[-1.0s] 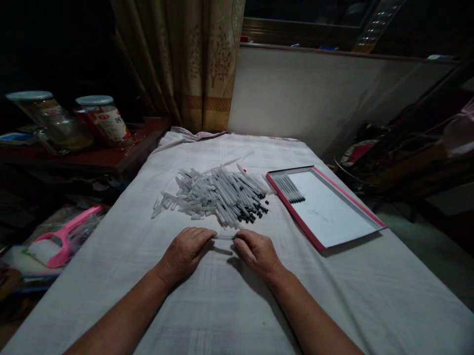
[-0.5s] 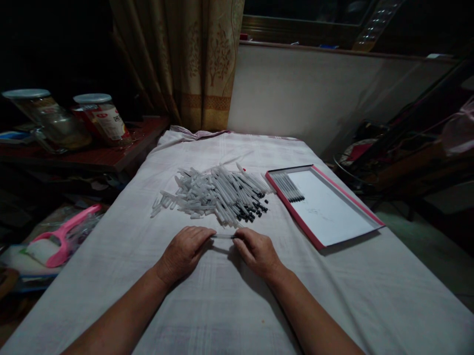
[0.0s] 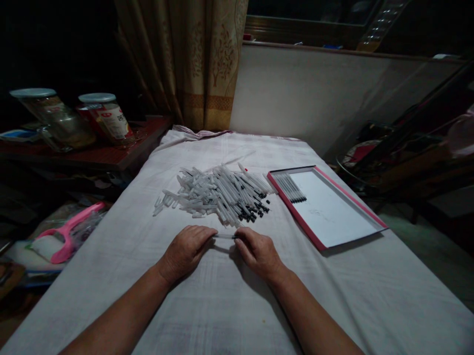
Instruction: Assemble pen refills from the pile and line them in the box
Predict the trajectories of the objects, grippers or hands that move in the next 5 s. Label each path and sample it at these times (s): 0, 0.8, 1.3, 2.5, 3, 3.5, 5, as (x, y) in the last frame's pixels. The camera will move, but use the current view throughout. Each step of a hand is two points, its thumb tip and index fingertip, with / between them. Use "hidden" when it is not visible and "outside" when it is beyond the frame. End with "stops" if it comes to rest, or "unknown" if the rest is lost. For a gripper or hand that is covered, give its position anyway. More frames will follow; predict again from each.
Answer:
translucent gel pen with black end: (225, 236) (225, 239) (224, 238) (230, 232) (227, 240) (221, 242) (216, 230)
left hand: (212, 241)/(217, 234) (212, 242)/(220, 236) (212, 243)/(220, 235) (204, 231)/(209, 225) (214, 241)/(219, 234) (214, 242)/(219, 241) (210, 230)/(209, 233)
right hand: (237, 240)/(234, 239) (237, 239)/(238, 252) (235, 241)/(233, 245) (253, 233)/(245, 230) (239, 246)/(234, 245) (230, 248)/(226, 251) (236, 239)/(230, 237)

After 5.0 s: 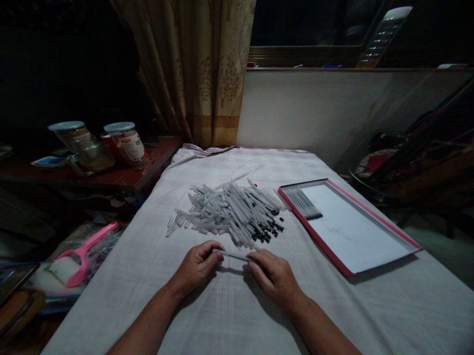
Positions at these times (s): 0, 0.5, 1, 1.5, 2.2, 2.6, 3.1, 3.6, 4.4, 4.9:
translucent gel pen with black end: (233, 255) (234, 254) (308, 200) stops
translucent pen barrel: hidden hidden hidden hidden hidden hidden hidden hidden (235, 246) (222, 244)
left hand: (225, 253)/(223, 256) (226, 252)/(222, 258) (218, 244)/(221, 230) (221, 246)/(223, 236) (221, 247)/(223, 237) (221, 247)/(223, 238) (222, 247)/(224, 239) (223, 249)/(226, 244) (224, 257)/(229, 246) (221, 252)/(227, 242)
right hand: (252, 263)/(246, 260) (255, 263)/(250, 260) (316, 214)/(309, 213) (317, 206)/(314, 203) (312, 202)/(309, 198) (319, 199)/(312, 197) (306, 195)/(300, 191) (280, 204)/(281, 206) (250, 244)/(244, 240) (254, 222)/(255, 225)

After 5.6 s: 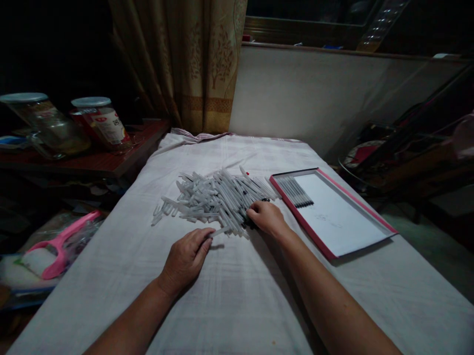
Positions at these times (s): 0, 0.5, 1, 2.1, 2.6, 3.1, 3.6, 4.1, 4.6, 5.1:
translucent pen barrel: (213, 235) (210, 232) (212, 233) (217, 237) (222, 238) (223, 240) (226, 243) stops
thin black ink refill: hidden (262, 217) (250, 225) hidden hidden hidden hidden hidden hidden hidden
small black pen end plug: hidden hidden hidden hidden (243, 232) (237, 236) (237, 239) (238, 241) stops
left hand: (210, 240)/(214, 232) (206, 236)/(211, 229) (207, 237)/(211, 230) (211, 243)/(216, 235) (214, 246)/(219, 238) (215, 247)/(220, 240) stops
right hand: (250, 210)/(250, 215) (281, 213)/(279, 217) (276, 217)/(275, 222) (255, 229)/(253, 225) (244, 234)/(240, 230) (241, 242)/(233, 237) (240, 241)/(238, 252) (240, 246)/(237, 242) stops

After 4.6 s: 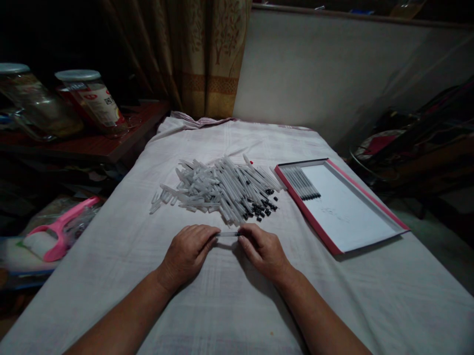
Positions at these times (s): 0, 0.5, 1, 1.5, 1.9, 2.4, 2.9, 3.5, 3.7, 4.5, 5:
translucent pen barrel: (226, 234) (227, 235) (227, 236) (230, 234) (237, 234) (284, 215) (281, 219) (281, 219) (282, 220) (275, 225) (264, 228)
left hand: (215, 239)/(220, 233) (216, 240)/(221, 234) (216, 241)/(222, 235) (218, 240)/(217, 238) (220, 233)/(221, 232) (211, 206)/(214, 198) (235, 223)/(240, 212) (210, 230)/(216, 222) (180, 223)/(184, 213) (190, 220)/(190, 215) (200, 222)/(202, 210)
right hand: (242, 238)/(237, 233) (240, 239)/(236, 233) (240, 237)/(241, 249) (246, 233)/(245, 242) (256, 239)/(251, 239) (299, 222)/(293, 218) (298, 223)/(294, 220) (297, 223)/(293, 220) (297, 224)/(293, 221) (292, 224)/(289, 226) (282, 235)/(276, 229)

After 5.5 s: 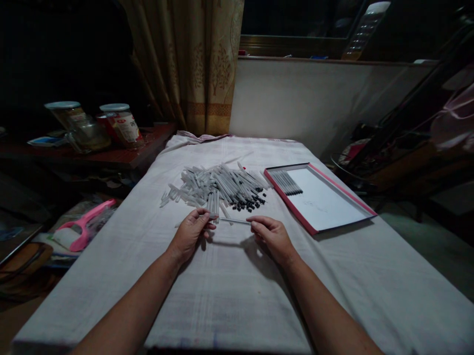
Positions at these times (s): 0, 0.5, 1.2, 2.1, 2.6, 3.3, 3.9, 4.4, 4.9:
translucent pen barrel: (236, 221) (235, 221) (235, 229) (234, 222) (304, 176) (293, 181) stops
clear pen cap: (212, 217) (214, 219) (220, 227) (218, 219) hidden hidden hidden hidden hidden
left hand: (214, 214)/(208, 214) (217, 216)/(211, 216) (228, 228)/(224, 227) (223, 220)/(220, 217) (191, 197)/(193, 210) (184, 194)/(186, 204) (183, 193)/(186, 204) (186, 201)/(186, 203) (189, 214)/(188, 215)
right hand: (250, 223)/(245, 221) (250, 223)/(245, 221) (247, 233)/(243, 238) (247, 224)/(240, 225) (310, 179)/(309, 181) (297, 181)/(295, 180) (290, 177)/(293, 178) (291, 176)/(295, 176) (249, 188)/(246, 189)

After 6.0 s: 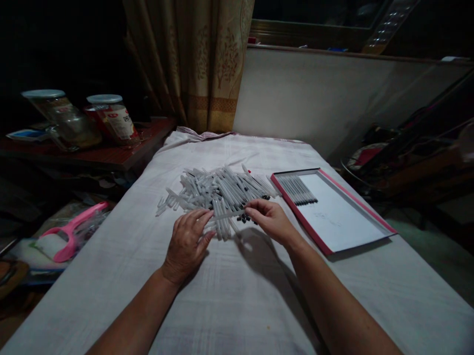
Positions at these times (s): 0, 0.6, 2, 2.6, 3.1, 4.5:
translucent pen barrel: (228, 215) (220, 219) (220, 223) (224, 224) (229, 228) (228, 228)
thin black ink refill: hidden hidden (256, 218) (266, 216) (246, 222) hidden
left hand: (212, 229)/(213, 213) (207, 228)/(212, 220) (204, 227)/(210, 220) (210, 232)/(214, 224) (215, 235)/(219, 227) (213, 233)/(219, 225)
right hand: (246, 209)/(245, 211) (251, 210)/(252, 210) (285, 208)/(284, 210) (294, 208)/(295, 210) (268, 217)/(266, 217) (249, 230)/(244, 227)

